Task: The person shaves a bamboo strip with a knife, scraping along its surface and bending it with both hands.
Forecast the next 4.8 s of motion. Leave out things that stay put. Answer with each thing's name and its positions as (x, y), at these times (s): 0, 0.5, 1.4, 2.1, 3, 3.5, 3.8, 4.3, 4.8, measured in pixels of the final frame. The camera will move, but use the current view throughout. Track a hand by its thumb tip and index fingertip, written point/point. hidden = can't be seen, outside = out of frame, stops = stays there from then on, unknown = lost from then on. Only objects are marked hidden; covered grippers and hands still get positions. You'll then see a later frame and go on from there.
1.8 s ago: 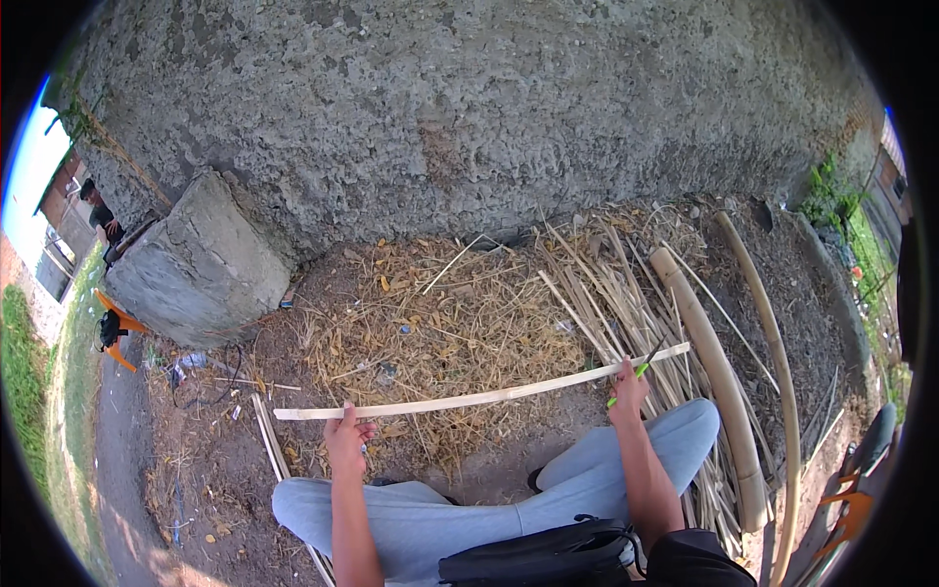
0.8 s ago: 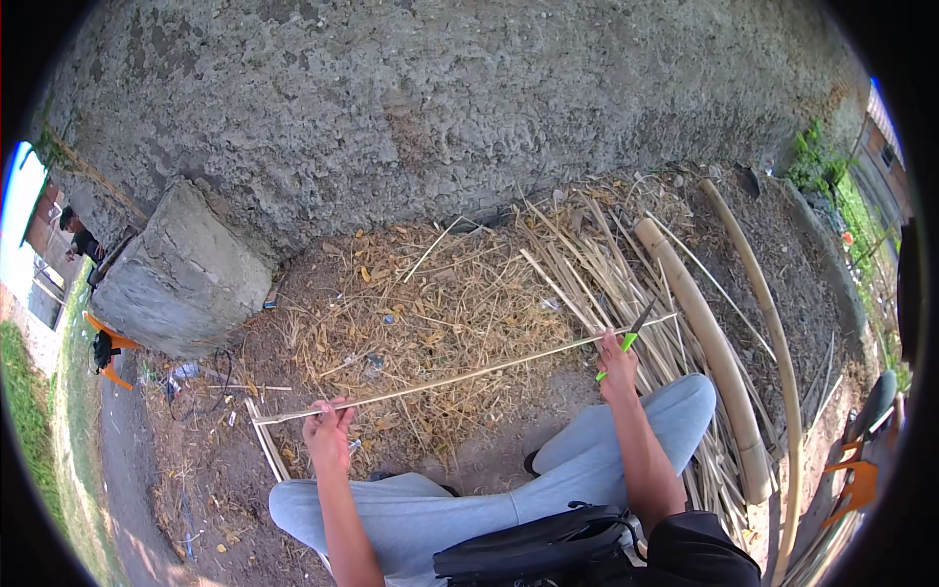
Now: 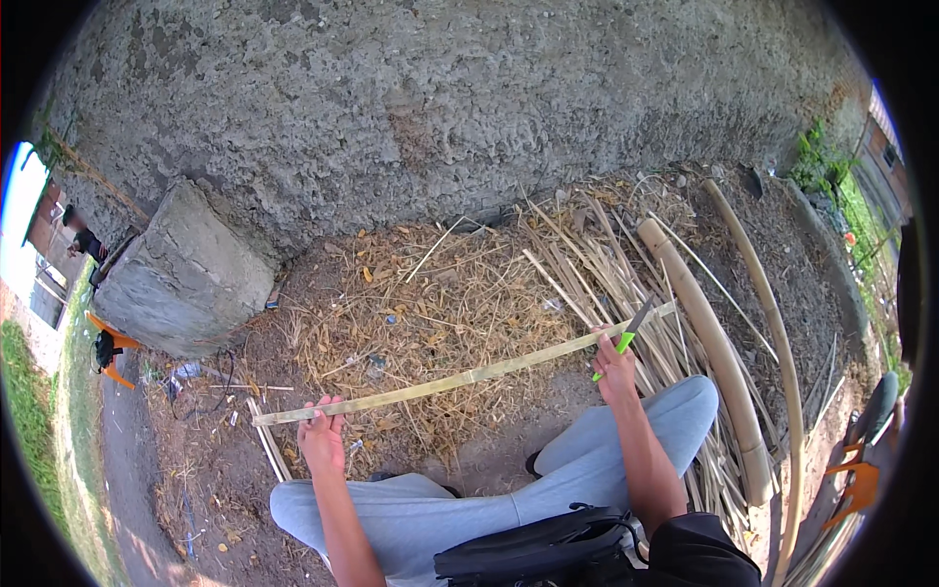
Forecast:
long flat bamboo strip: (472, 376) (481, 378) (481, 337) (478, 356) (477, 387) (489, 407) (484, 418) (496, 434) (453, 422)
green-handled knife: (625, 340) (634, 322) (472, 442) (498, 398) (515, 375) (533, 354) (515, 377) (570, 312) (560, 376)
left hand: (317, 410)/(310, 403) (352, 413)/(310, 391) (422, 479)/(434, 496) (428, 498)/(442, 517) (426, 537)/(431, 557) (421, 551)/(424, 578) (413, 560)/(417, 585) (410, 573)/outside (402, 556)/(414, 570)
right hand: (606, 335)/(603, 328) (612, 315)/(608, 322) (474, 452)/(482, 432) (487, 421)/(501, 411) (509, 390)/(520, 387) (528, 365)/(542, 370) (521, 378)/(532, 375) (557, 329)/(566, 334) (558, 377)/(573, 382)

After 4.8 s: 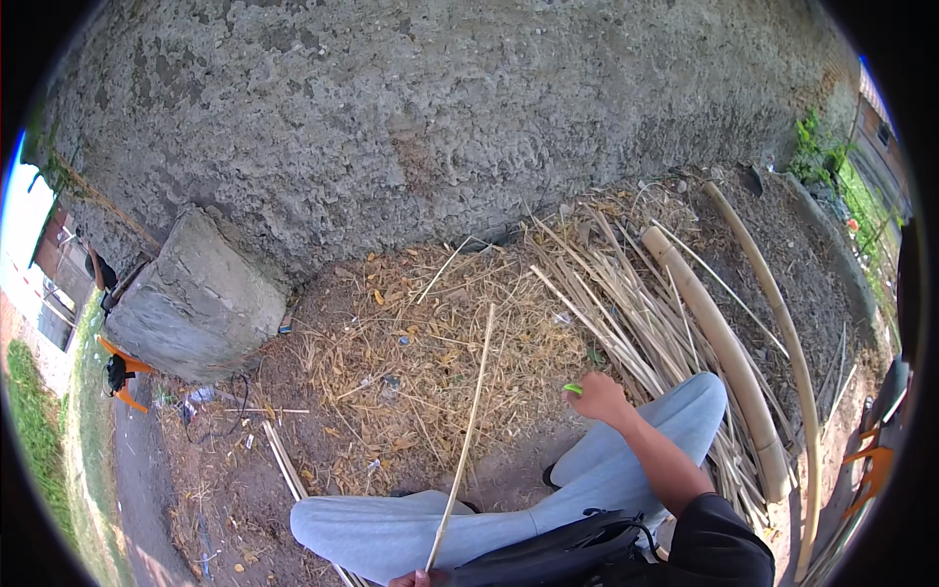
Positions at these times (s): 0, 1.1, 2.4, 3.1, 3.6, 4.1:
long flat bamboo strip: (468, 437) (480, 394) (479, 386) (478, 372) (495, 352) (484, 354)
green-handled knife: (571, 387) (479, 493) (477, 486) (476, 486) (487, 478) (486, 466)
left hand: (421, 569)/(434, 583) (445, 527)/(455, 543) (433, 532)/(448, 548) (449, 511)/(462, 528) (455, 503)/(469, 518) (454, 497)/(467, 514)
right hand: (569, 388)/(584, 392) (484, 497)/(490, 485) (480, 496)/(488, 483) (478, 495)/(489, 484) (486, 489)/(497, 476) (484, 477)/(495, 462)

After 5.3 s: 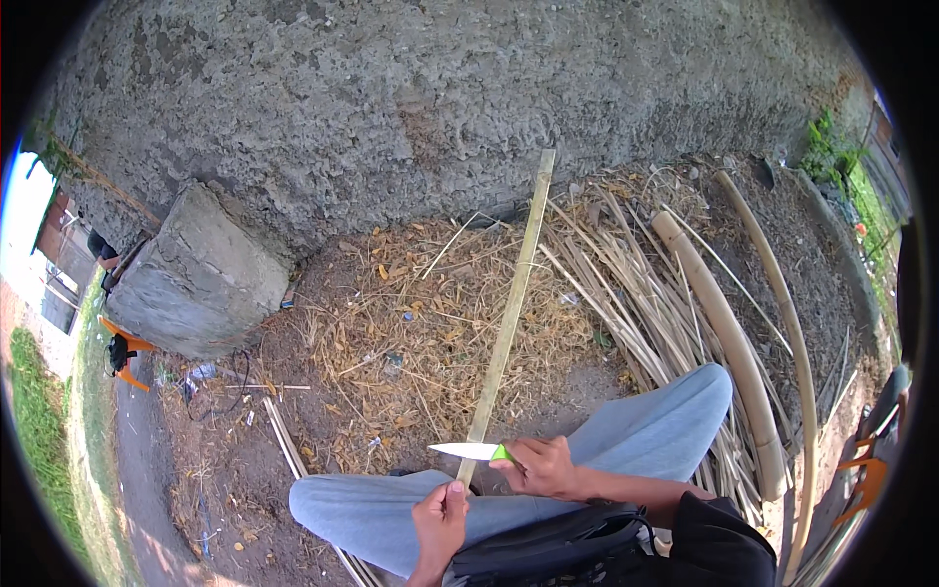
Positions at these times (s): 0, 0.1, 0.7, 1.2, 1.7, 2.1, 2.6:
long flat bamboo strip: (508, 329) (499, 320) (484, 325) (488, 330) (495, 351) (485, 363) (491, 373)
green-handled knife: (494, 452) (485, 476) (489, 439) (496, 424) (506, 405) (522, 361) (508, 398)
left hand: (456, 483)/(465, 497) (455, 481)/(467, 498) (452, 480)/(468, 498) (450, 485)/(463, 504) (435, 504)/(448, 523) (430, 514)/(439, 537) (427, 530)/(431, 552)
right hand: (493, 462)/(502, 448) (490, 477)/(500, 461) (493, 446)/(508, 439) (495, 430)/(510, 424) (506, 411)/(520, 406) (519, 377)/(531, 382) (514, 397)/(529, 393)

